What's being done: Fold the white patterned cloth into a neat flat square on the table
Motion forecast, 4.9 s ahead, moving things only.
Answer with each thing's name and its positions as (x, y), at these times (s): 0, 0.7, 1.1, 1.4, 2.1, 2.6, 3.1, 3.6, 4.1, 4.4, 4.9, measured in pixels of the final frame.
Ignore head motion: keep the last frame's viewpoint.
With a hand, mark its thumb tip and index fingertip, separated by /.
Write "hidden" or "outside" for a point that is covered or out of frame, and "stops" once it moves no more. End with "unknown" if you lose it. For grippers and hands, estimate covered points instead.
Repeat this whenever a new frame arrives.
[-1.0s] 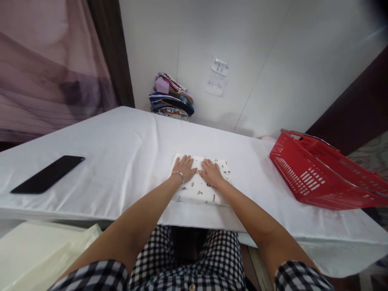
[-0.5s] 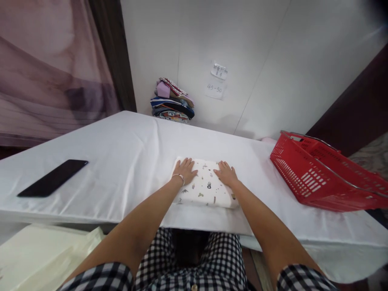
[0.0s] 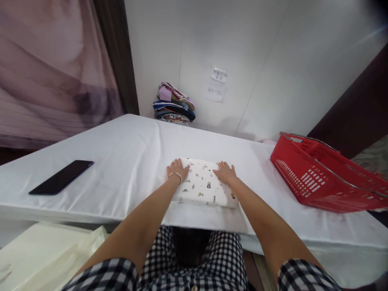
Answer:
left hand: (187, 165)/(178, 159) (187, 166)/(179, 159) (187, 165)/(180, 159) (183, 170)/(178, 163) (179, 183)/(175, 172) (199, 195)/(196, 182) (195, 198)/(196, 187) (186, 195)/(188, 187) (186, 190)/(186, 181) (195, 189)/(194, 181) (194, 188)/(194, 182)
right hand: (214, 169)/(218, 163) (220, 173)/(224, 166) (225, 186)/(228, 177) (226, 187)/(228, 179) (205, 204)/(209, 188) (208, 207)/(211, 191) (210, 206)/(210, 190) (213, 207)/(215, 191) (219, 206)/(220, 192) (204, 201)/(206, 187) (215, 185)/(217, 176)

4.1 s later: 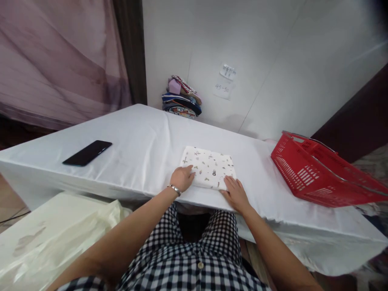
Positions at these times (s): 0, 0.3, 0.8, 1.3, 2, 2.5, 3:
left hand: (193, 173)/(193, 166) (201, 173)/(200, 168) (200, 173)/(200, 168) (200, 164)/(197, 156) (199, 164)/(197, 156) (199, 164)/(197, 156) (202, 176)/(201, 168)
right hand: (222, 190)/(223, 179) (208, 183)/(210, 173) (219, 172)/(221, 165) (207, 165)/(210, 158) (220, 159)/(224, 154) (228, 179)/(230, 173) (244, 175)/(245, 170)

